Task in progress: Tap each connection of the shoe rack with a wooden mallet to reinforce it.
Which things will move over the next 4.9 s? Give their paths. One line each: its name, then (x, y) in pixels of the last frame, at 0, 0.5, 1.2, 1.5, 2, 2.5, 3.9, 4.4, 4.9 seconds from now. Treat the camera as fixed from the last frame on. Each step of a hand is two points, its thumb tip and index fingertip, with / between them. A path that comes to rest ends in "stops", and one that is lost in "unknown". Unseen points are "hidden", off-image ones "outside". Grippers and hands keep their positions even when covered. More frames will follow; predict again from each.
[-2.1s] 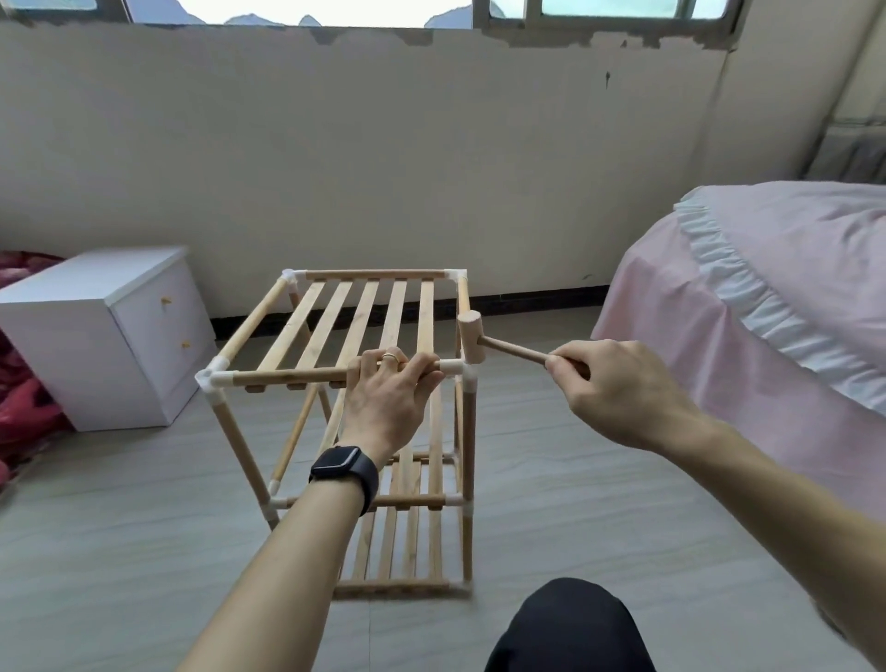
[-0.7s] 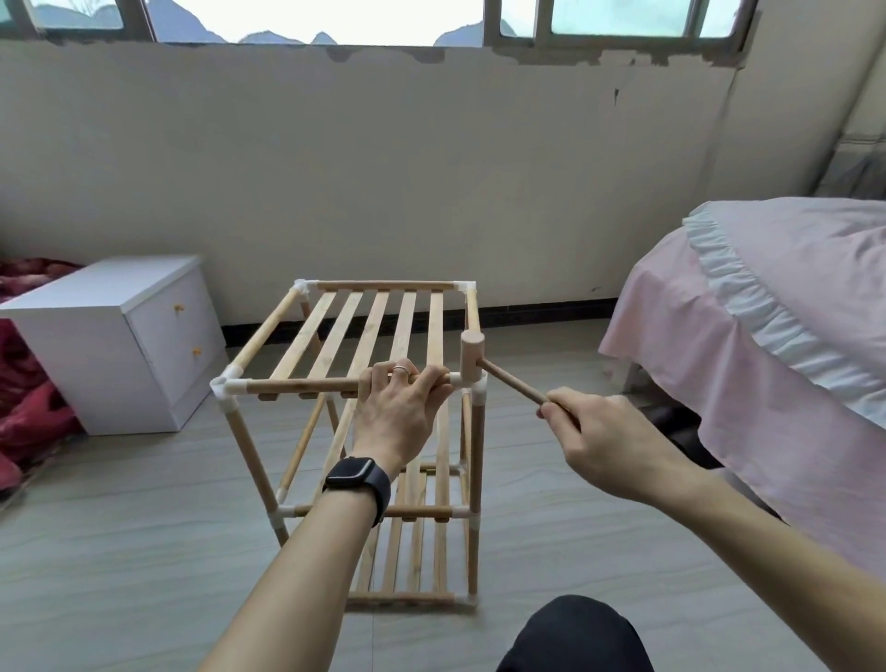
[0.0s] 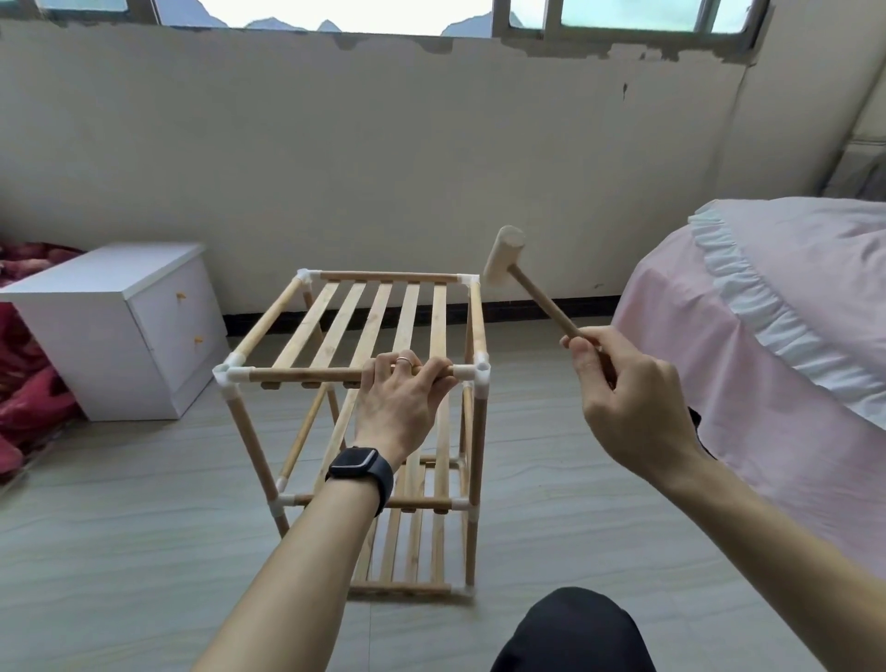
wooden slatted shoe rack: (371, 418) (371, 418) (367, 410) (355, 402) (367, 418) (367, 418) (367, 418) (356, 411) (365, 410)
small wooden mallet: (548, 305) (527, 396) (519, 285) (517, 348) (496, 535) (533, 535) (504, 374) (412, 278) (430, 252)
cylindrical wooden mallet head: hidden (490, 335) (463, 545) (463, 545) (463, 545) (464, 539) (432, 378) hidden hidden
left hand: (450, 379)/(441, 372) (450, 378)/(444, 372) (439, 376)/(434, 368) (399, 368)/(402, 337) (465, 552)/(472, 526) (469, 545)/(469, 539) (438, 338)/(446, 349) (361, 341)/(357, 353) (357, 345)/(353, 357)
right hand: (576, 343)/(564, 352) (549, 403)/(548, 425) (498, 310)/(496, 308) (497, 348)/(503, 369) (496, 539)/(493, 556) (523, 532)/(524, 547) (529, 335)/(505, 351) (395, 215)/(407, 257) (414, 198)/(418, 229)

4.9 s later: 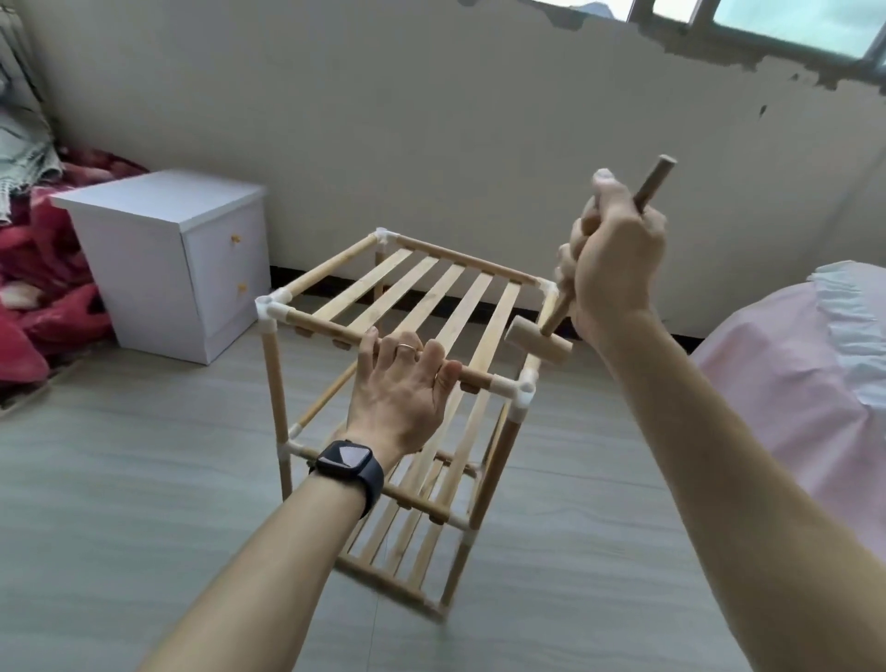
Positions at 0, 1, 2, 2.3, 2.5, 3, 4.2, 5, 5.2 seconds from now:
wooden slatted shoe rack: (408, 409) (431, 429) (483, 478) (475, 499) (472, 497) (464, 496) (451, 494) stops
small wooden mallet: (588, 270) (602, 570) (539, 495) (526, 489) (536, 477) (597, 487) (527, 530) (528, 500) (529, 467)
left hand: (452, 359)/(435, 367) (565, 377)/(535, 371) (335, 390)/(346, 407) (328, 427)/(333, 434) (342, 435)/(325, 422) (477, 552)/(450, 536) (459, 509)/(437, 501) (459, 519)/(432, 527) (449, 509)/(414, 547)
right hand: (582, 195)/(588, 240) (585, 477)/(585, 522) (500, 468)/(495, 484) (479, 466)/(478, 482) (484, 457)/(493, 478) (634, 472)/(604, 484) (547, 542)/(548, 564) (547, 520)/(542, 543) (545, 484)/(535, 502)

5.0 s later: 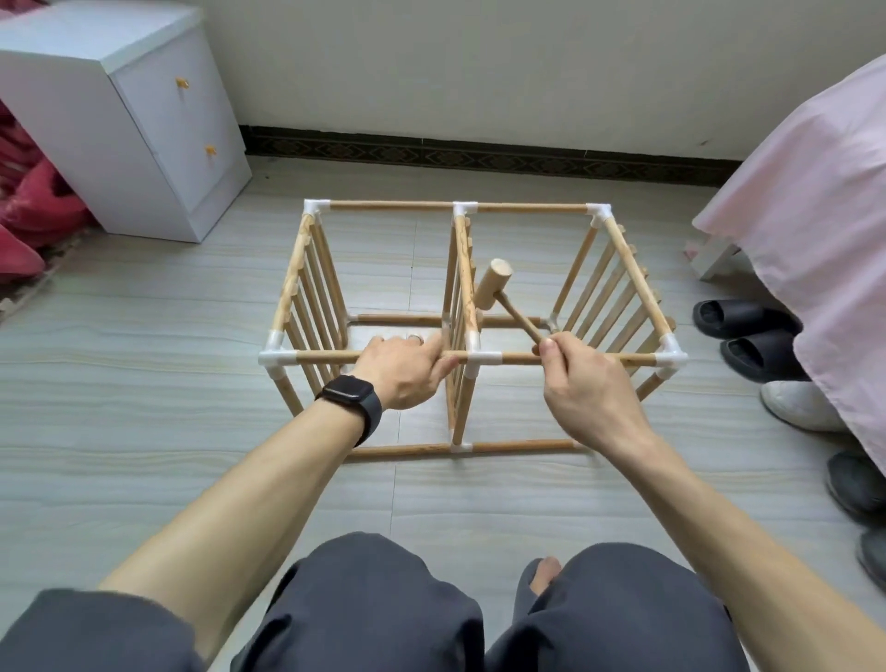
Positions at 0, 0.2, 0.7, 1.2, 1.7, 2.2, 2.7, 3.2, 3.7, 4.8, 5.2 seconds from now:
small wooden mallet: (523, 320) (524, 287) (483, 219) (479, 181) (476, 185) (447, 214) (306, 217) (291, 170) (278, 182) (247, 285) (196, 307)
left hand: (455, 350)/(429, 361) (443, 342)/(413, 381) (456, 283)/(432, 260) (456, 282)/(432, 256) (457, 280)/(433, 255) (384, 268)/(367, 245) (265, 283)/(264, 299) (265, 284)/(265, 297) (266, 284)/(264, 297) (261, 413)/(265, 417) (274, 408)/(269, 413)
right hand: (543, 338)/(538, 361) (542, 302)/(532, 322) (499, 227)/(492, 244) (486, 209)/(482, 221) (487, 208)/(485, 222) (461, 225)/(456, 240) (319, 222)/(324, 243) (307, 198)/(317, 217) (295, 192)/(306, 214) (215, 202)/(223, 242) (157, 236)/(173, 278)

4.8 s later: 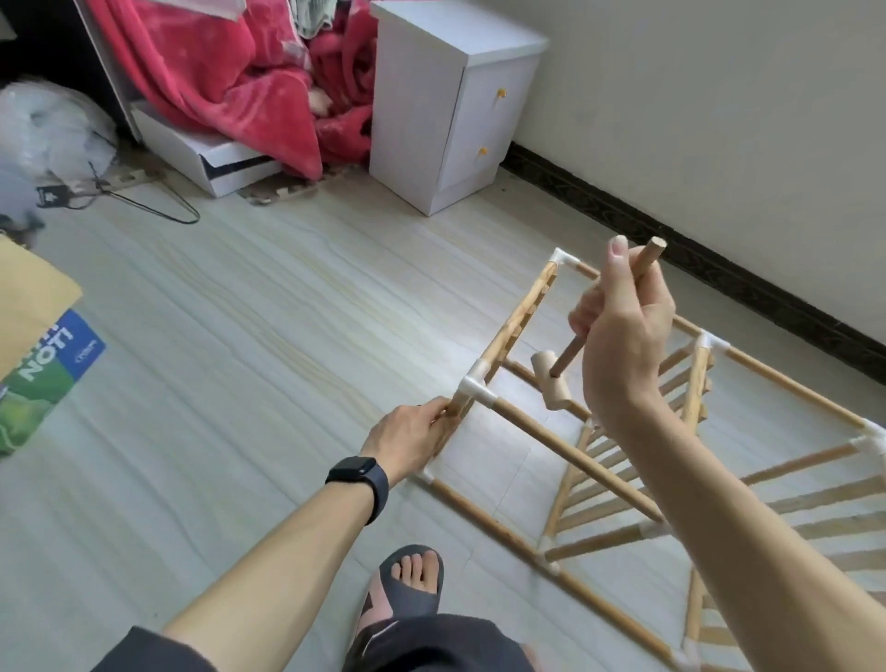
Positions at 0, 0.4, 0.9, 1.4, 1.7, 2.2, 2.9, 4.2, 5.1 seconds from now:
small wooden mallet: (588, 330) (508, 313) (522, 304) (536, 329) (714, 395) outside outside outside outside
left hand: (452, 411)/(446, 414) (459, 412)/(446, 411) (458, 411)/(445, 410) (453, 405)/(439, 408) (426, 362)/(419, 356) (767, 515)/(761, 475) (834, 624)/(792, 588) (825, 617)/(771, 578) (872, 540)/(819, 506)
right hand: (613, 247)/(603, 286) (514, 240)/(518, 284) (521, 235)/(529, 279) (544, 263)/(547, 304) (775, 339)/(715, 352) outside outside outside outside

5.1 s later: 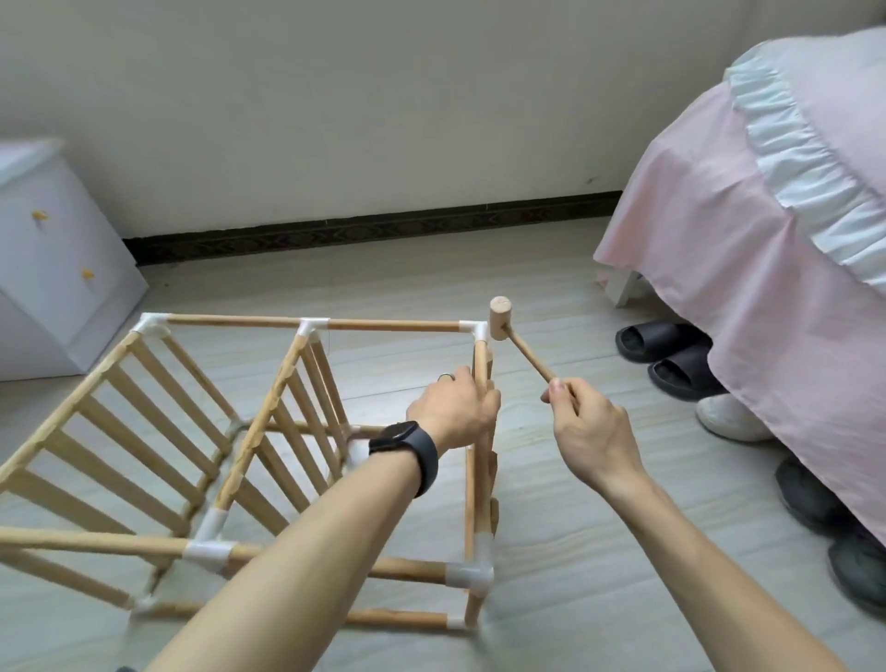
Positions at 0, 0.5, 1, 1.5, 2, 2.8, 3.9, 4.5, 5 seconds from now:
small wooden mallet: (533, 358) (511, 336) (519, 312) (523, 306) (524, 308) (477, 281) (503, 415) (521, 476) (523, 498)
left hand: (492, 385)/(467, 383) (491, 401)/(471, 345) (491, 401)/(470, 346) (492, 402)/(471, 348) (491, 403)/(471, 348) (493, 403)/(474, 345) (292, 420)/(270, 401) (267, 425)/(262, 423) (233, 483)/(222, 519)
right hand: (558, 380)/(544, 404) (535, 349)/(532, 370) (535, 348)/(537, 363) (531, 349)/(535, 367) (550, 259)/(534, 277) (463, 211)/(476, 248) (461, 421)/(488, 401) (465, 449)/(474, 411) (398, 465)/(421, 449)

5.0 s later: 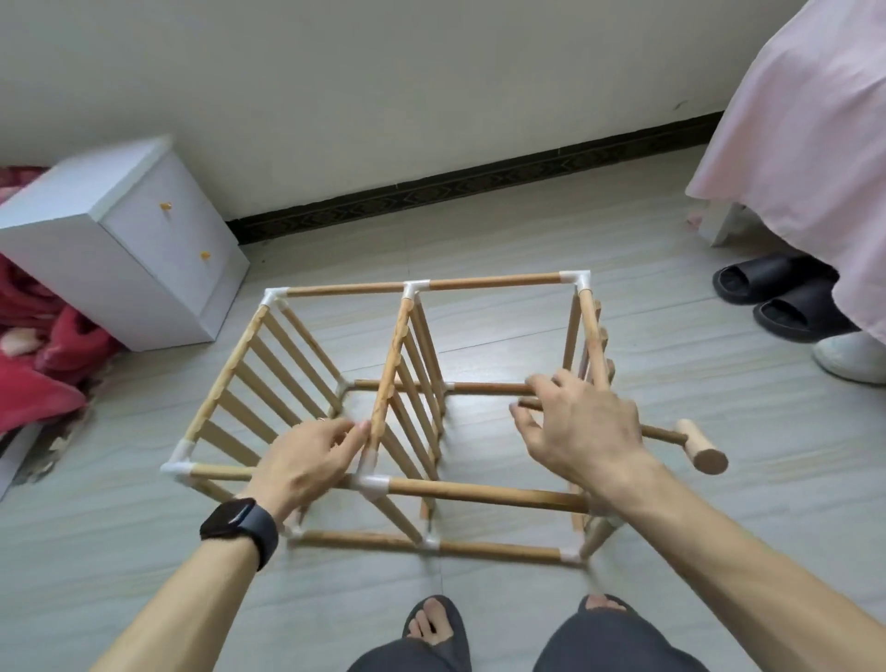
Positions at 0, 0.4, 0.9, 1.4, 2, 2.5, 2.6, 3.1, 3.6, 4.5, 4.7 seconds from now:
wooden slatted shoe rack: (404, 405) (406, 418) (466, 408) (482, 405) (493, 428) (493, 428) (493, 428) (493, 428) (493, 428) (479, 431) (487, 440)
small wooden mallet: (637, 430) (605, 470) (574, 271) (552, 279) (533, 331) (423, 395) (407, 400) (333, 301) (316, 309) (387, 395) (407, 413)
left hand: (369, 417)/(359, 449) (331, 472)/(317, 463) (391, 290)/(387, 290) (424, 293)/(414, 300) (439, 321)/(484, 351) (371, 360)/(374, 365) (355, 348)/(362, 351) (294, 357)/(292, 385) (295, 359)/(291, 381) (240, 470)/(265, 474) (255, 484)/(280, 498)
right hand: (511, 401)/(529, 389) (470, 474)/(496, 459) (540, 260)/(552, 264) (533, 275)/(546, 287) (634, 246)/(595, 266) (470, 382)/(471, 387) (444, 401)/(440, 430) (360, 304)/(371, 320) (341, 306)/(357, 321) (423, 410)/(428, 432) (438, 425)/(447, 442)

